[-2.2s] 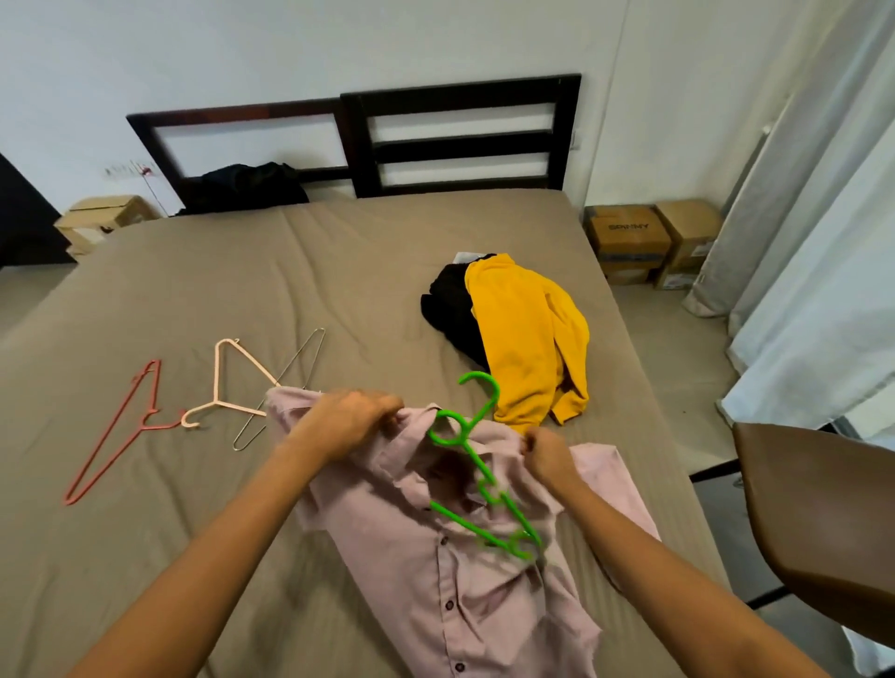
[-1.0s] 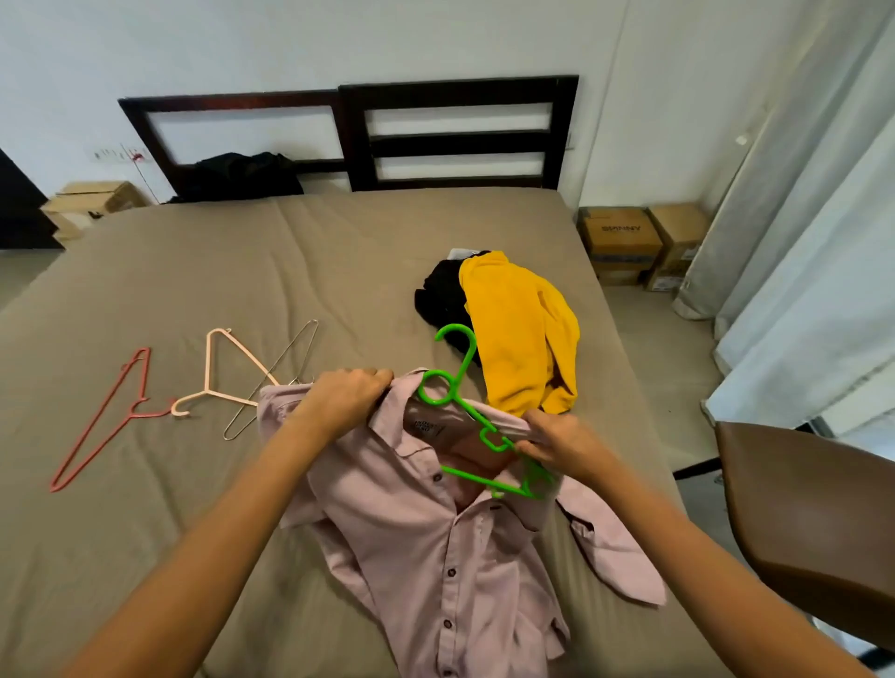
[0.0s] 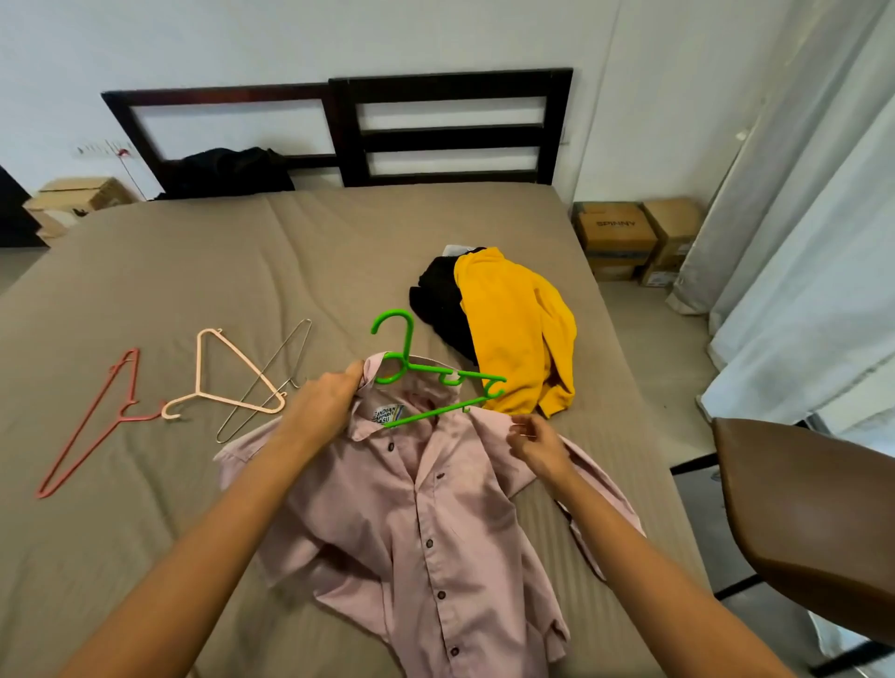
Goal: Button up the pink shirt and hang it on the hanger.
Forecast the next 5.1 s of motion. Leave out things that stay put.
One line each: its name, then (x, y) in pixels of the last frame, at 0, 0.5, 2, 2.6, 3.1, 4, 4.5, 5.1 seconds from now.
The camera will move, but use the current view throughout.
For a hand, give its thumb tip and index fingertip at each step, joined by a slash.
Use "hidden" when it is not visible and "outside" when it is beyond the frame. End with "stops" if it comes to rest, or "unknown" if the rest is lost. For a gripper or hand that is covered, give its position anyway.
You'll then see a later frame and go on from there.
pink button-up shirt: (427, 531) (424, 530) (509, 504) stops
green plastic hanger: (403, 383) (394, 392) (500, 398) (484, 394) stops
left hand: (350, 397)/(358, 367) (343, 404)/(360, 368) (464, 404)/(468, 404) (498, 457)/(493, 458) (502, 457)/(500, 454) (498, 457)/(499, 445) (501, 455)/(495, 448) (496, 450)/(484, 447)
right hand: (511, 440)/(510, 428) (430, 434)/(436, 429) (541, 431)/(534, 418) (500, 457)/(509, 457) (523, 453)/(526, 455) (511, 460)/(512, 458) (507, 463)/(505, 452) (502, 457)/(504, 454)

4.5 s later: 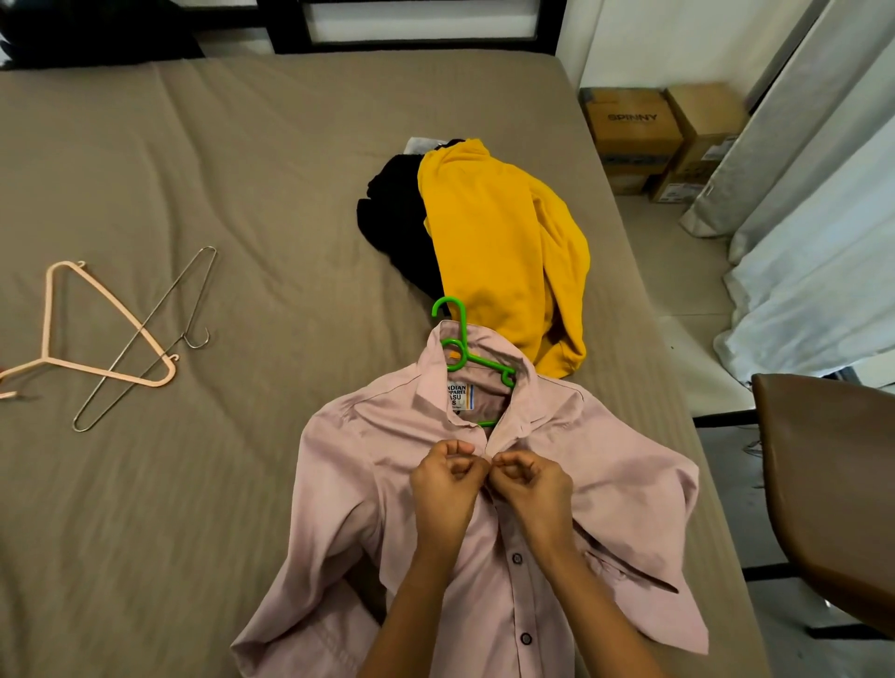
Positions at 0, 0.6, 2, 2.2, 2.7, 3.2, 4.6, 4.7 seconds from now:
pink button-up shirt: (496, 545) (493, 547) (723, 286) hidden hidden hidden hidden hidden
left hand: (483, 461)/(474, 453) (476, 454)/(457, 449) outside unknown

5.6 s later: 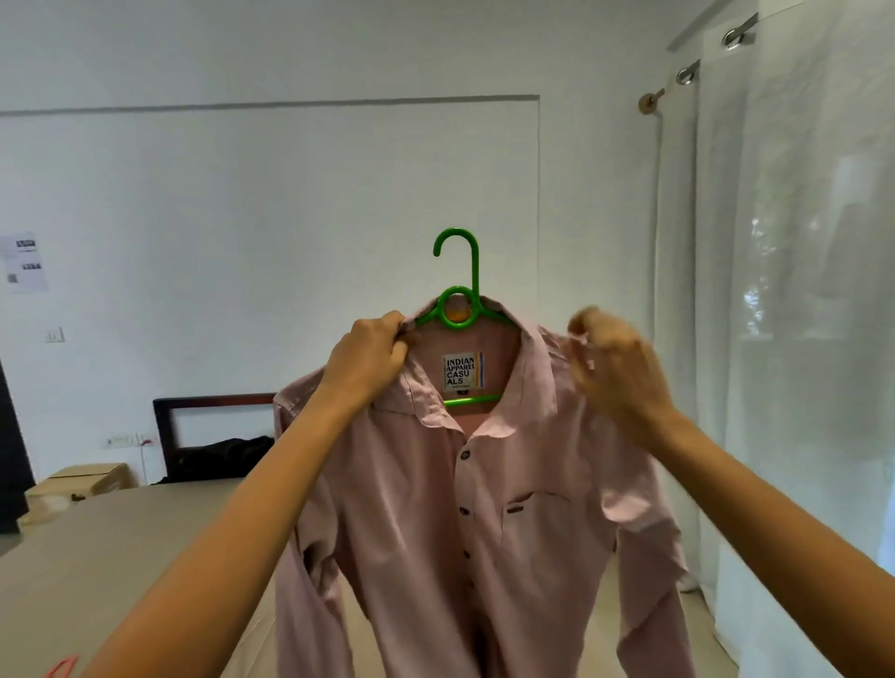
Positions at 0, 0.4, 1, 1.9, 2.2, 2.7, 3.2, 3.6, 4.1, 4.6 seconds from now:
pink button-up shirt: (468, 524) (438, 524) (423, 512) (431, 503) (417, 509) (431, 508) (447, 504) (467, 503) (477, 484) (494, 484)
green plastic hanger: (460, 328) (437, 314) (414, 310) (406, 314) (397, 313) (398, 314) (430, 306) (429, 305) (451, 292) (468, 290)
left hand: (404, 332)/(402, 328) (376, 314)/(374, 314) (351, 309)/(352, 307) (345, 313)/(349, 310) (332, 312)/(335, 309) (333, 316)/(339, 314) (376, 310)/(373, 305) (377, 289)/(370, 292) (407, 283)/(396, 286) (375, 300)/(383, 305)
right hand: (563, 346)/(569, 341) (546, 329)/(545, 331) (568, 373)/(574, 358) (567, 356)/(552, 351) (547, 354)/(549, 339) (558, 356)/(554, 363) (513, 312)/(508, 312) (525, 305)/(519, 305) (533, 299)/(532, 294) (565, 301)/(557, 305)

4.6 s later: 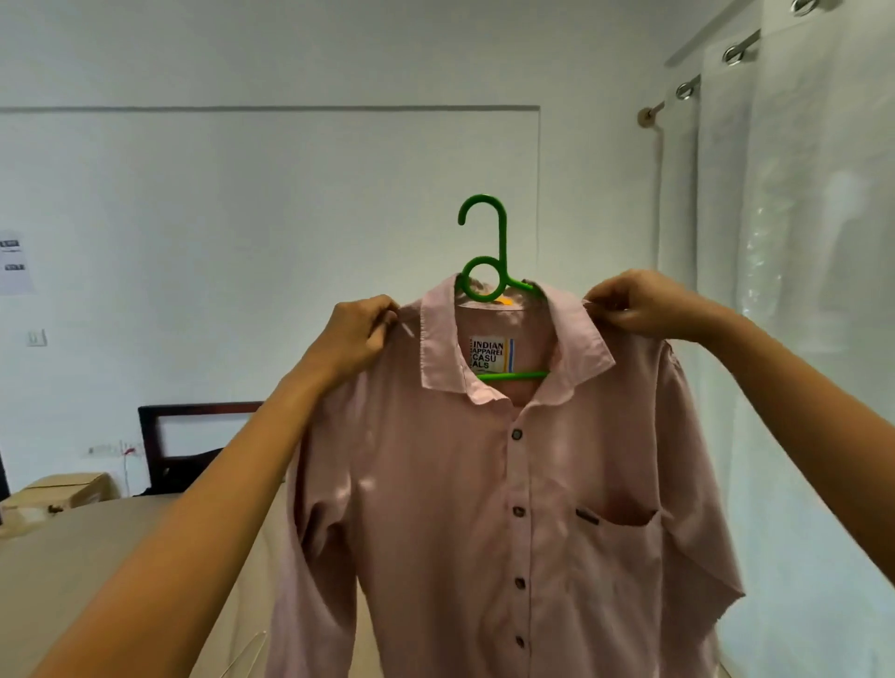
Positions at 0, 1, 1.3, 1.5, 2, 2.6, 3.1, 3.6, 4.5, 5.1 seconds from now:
pink button-up shirt: (515, 510) (541, 486) (552, 484) (582, 487) outside hidden hidden hidden hidden hidden
green plastic hanger: (487, 302) (495, 294) (520, 293) (577, 297) outside hidden hidden hidden hidden hidden
left hand: (388, 311)/(395, 316) (405, 317)/(416, 342) (427, 331)/(438, 327) (461, 328)/(473, 315) outside unknown
right hand: (588, 314)/(579, 319) (625, 290)/(606, 287) (649, 289)/(633, 287) (737, 313)/(725, 306) unknown

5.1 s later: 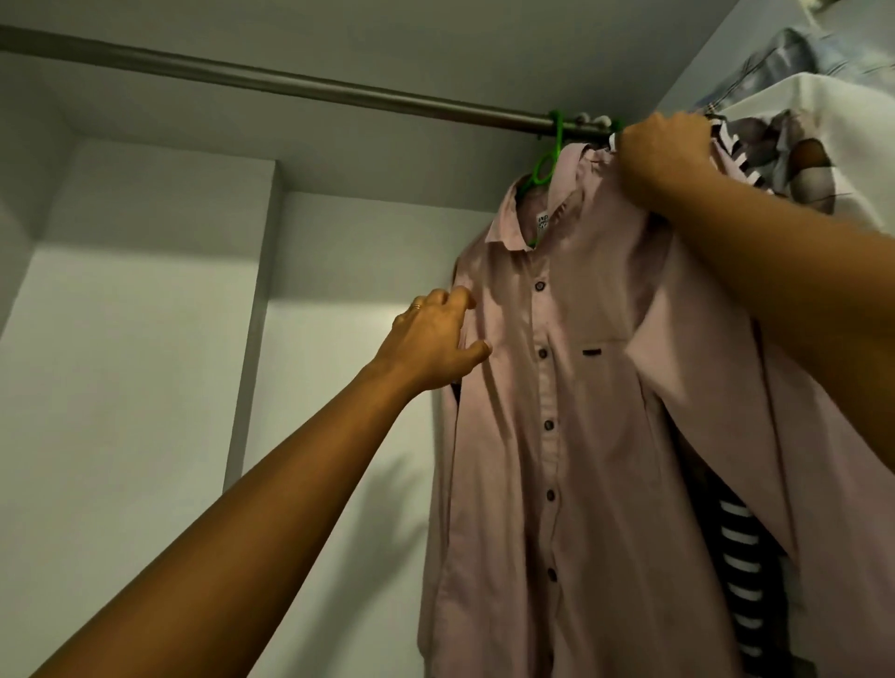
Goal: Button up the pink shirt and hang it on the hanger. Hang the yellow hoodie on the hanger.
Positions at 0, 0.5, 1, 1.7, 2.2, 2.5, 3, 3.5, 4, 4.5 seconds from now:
pink button-up shirt: (566, 426) (614, 521) (614, 521) hidden hidden hidden hidden hidden hidden hidden
green plastic hanger: (544, 179) (574, 194) hidden hidden hidden hidden hidden hidden hidden hidden
left hand: (490, 339)/(471, 294) (674, 447)/(627, 388) unknown
right hand: (638, 137)/(645, 141) (755, 345)/(739, 315) unknown

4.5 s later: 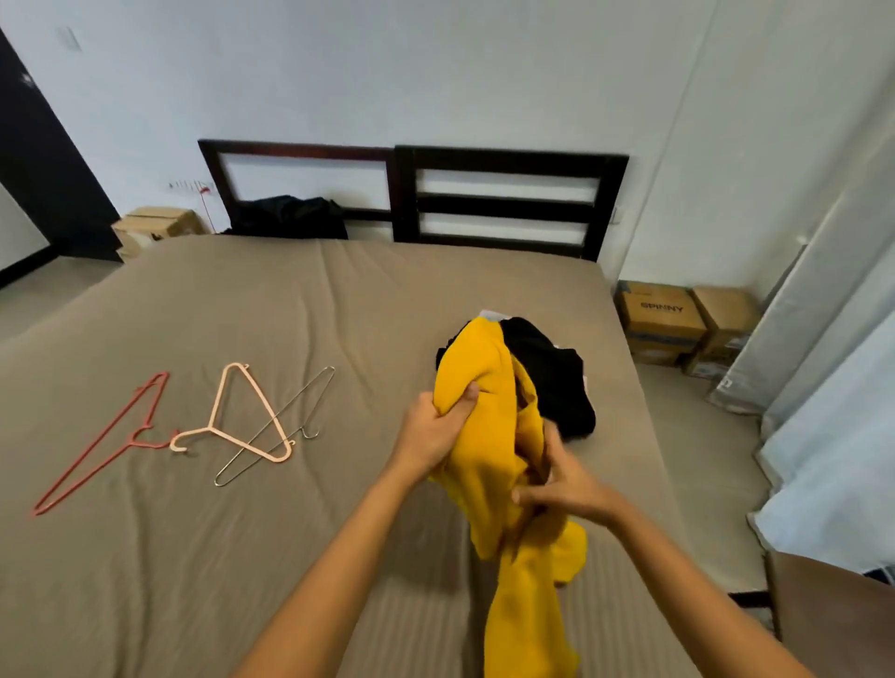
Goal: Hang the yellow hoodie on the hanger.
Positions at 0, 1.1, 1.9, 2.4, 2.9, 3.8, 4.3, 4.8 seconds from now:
yellow sweatshirt: (510, 468) (482, 615) (460, 511) (438, 486) stops
peach plastic hanger: (240, 417) (240, 417) (240, 417) (240, 417) (248, 431) (227, 383) (303, 419) (228, 372)
thin metal wire hanger: (282, 425) (282, 425) (282, 425) (282, 425) (282, 425) (267, 410) (334, 457) (278, 466)
left hand: (479, 383)/(468, 409) (448, 554)/(410, 519) (385, 410)/(373, 387) (345, 457)/(337, 440) (294, 455)/(295, 451) (171, 371)/(173, 372) (232, 404)/(237, 407) (247, 477)/(247, 463)
right hand: (504, 483)/(518, 413) (528, 482)/(513, 481) (516, 432)/(522, 397) unknown

